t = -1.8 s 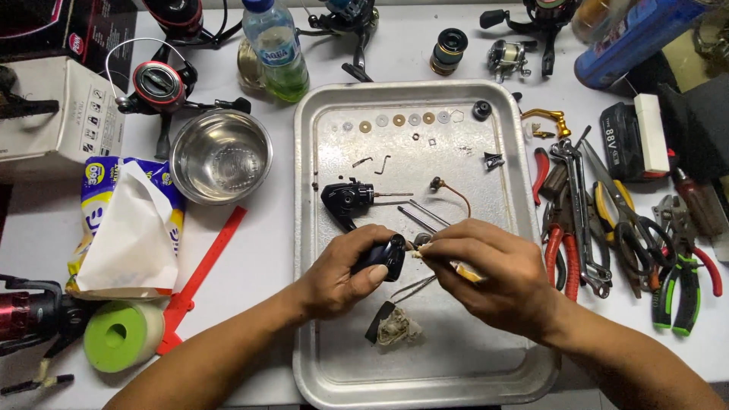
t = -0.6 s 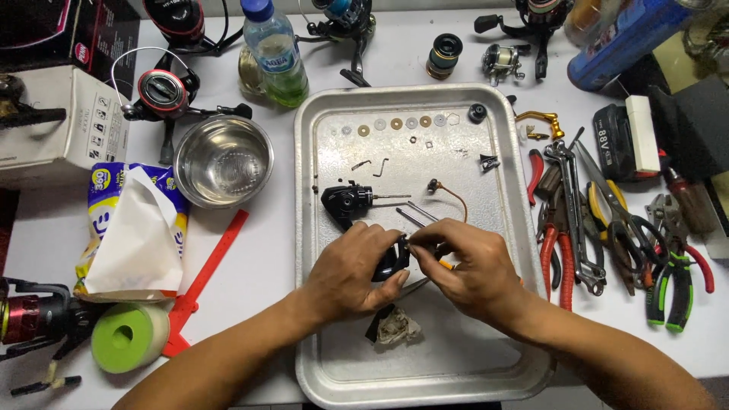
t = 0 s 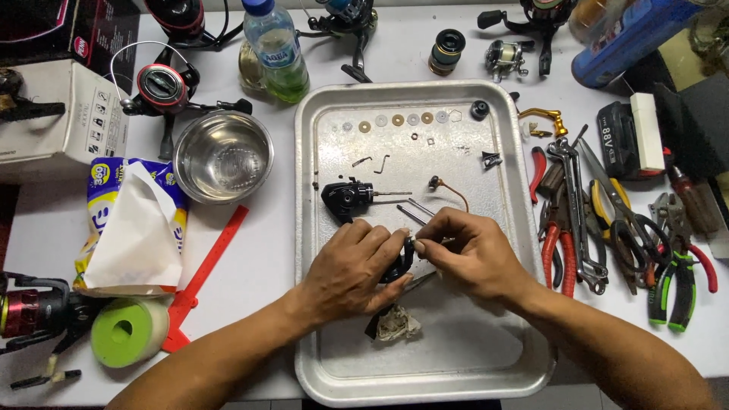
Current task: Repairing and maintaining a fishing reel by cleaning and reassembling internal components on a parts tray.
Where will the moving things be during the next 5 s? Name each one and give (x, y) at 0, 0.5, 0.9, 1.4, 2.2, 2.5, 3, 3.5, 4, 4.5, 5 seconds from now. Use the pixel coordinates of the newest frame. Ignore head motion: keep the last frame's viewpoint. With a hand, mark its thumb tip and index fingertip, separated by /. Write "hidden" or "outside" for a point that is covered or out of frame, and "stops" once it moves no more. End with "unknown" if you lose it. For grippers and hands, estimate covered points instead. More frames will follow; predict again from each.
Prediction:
black fishing reel rotor: (398, 260) (389, 256) (382, 259) (382, 264) (384, 264) (384, 265) (386, 260) (380, 254) (386, 270) stops
small wad of tissue: (413, 241) (410, 242) (402, 249) (405, 253) (403, 256) (402, 258) (408, 260) (427, 250) (413, 261) (408, 264) (403, 268)
left hand: (410, 278)/(408, 232) (401, 273)/(405, 235) (384, 263)/(405, 249) (380, 267)/(404, 257) (393, 273)/(409, 248) (392, 276)/(402, 252) (402, 273)/(407, 245) (372, 262)/(397, 241) (382, 280)/(408, 263) (389, 277)/(408, 265) (398, 291)/(410, 264)
right hand: (417, 244)/(417, 242) (412, 242)/(408, 241) (408, 251)/(404, 256) (413, 255)/(405, 258) (413, 254)/(407, 261) (409, 267)/(404, 264) (412, 255)/(403, 253) (440, 252)/(433, 251) (425, 277)/(414, 261) (420, 271)/(409, 263) (415, 276)/(406, 269)

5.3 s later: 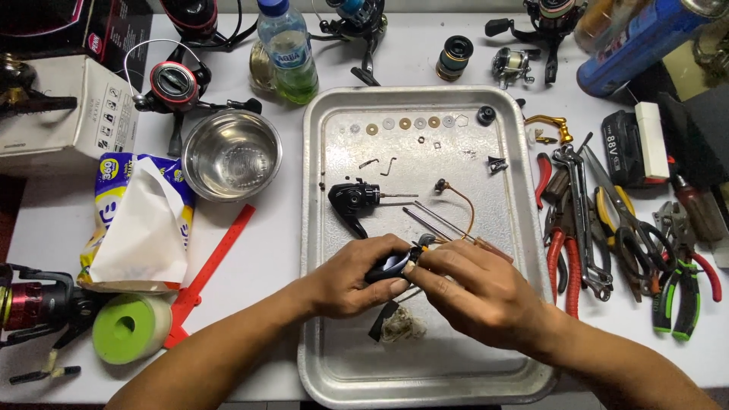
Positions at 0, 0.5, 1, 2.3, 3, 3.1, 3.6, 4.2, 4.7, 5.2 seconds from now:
black fishing reel rotor: (391, 266) (397, 268) (398, 255) (396, 261) (399, 244) (405, 251) stops
small wad of tissue: (409, 268) (421, 253) (433, 240) (443, 239) (452, 227) (454, 223) (437, 242) (436, 233) stops
left hand: (403, 284)/(417, 258) (412, 290)/(416, 259) (400, 282)/(410, 241) (406, 288)/(416, 238) (407, 283)/(391, 213) (410, 286)/(400, 220) (418, 279)/(422, 234) (412, 269)/(422, 233) stops
right hand: (423, 280)/(412, 266) (427, 277)/(418, 266) (445, 242)/(425, 233) (443, 240)/(429, 229) (448, 229)/(440, 221) (451, 226)/(441, 214) (440, 245)/(432, 237) (441, 239)/(437, 228) (443, 244)/(430, 246) (441, 242)/(438, 226)

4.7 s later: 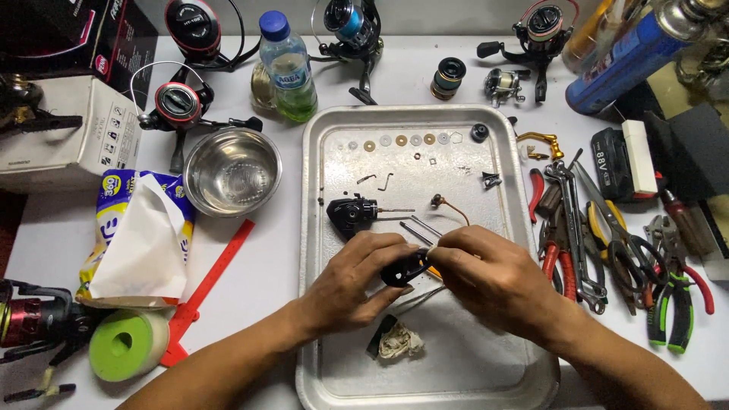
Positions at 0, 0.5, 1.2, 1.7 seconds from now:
right hand: (438, 259)/(426, 261) (436, 258)/(434, 241) (437, 257)/(425, 258) (439, 273)/(432, 259)

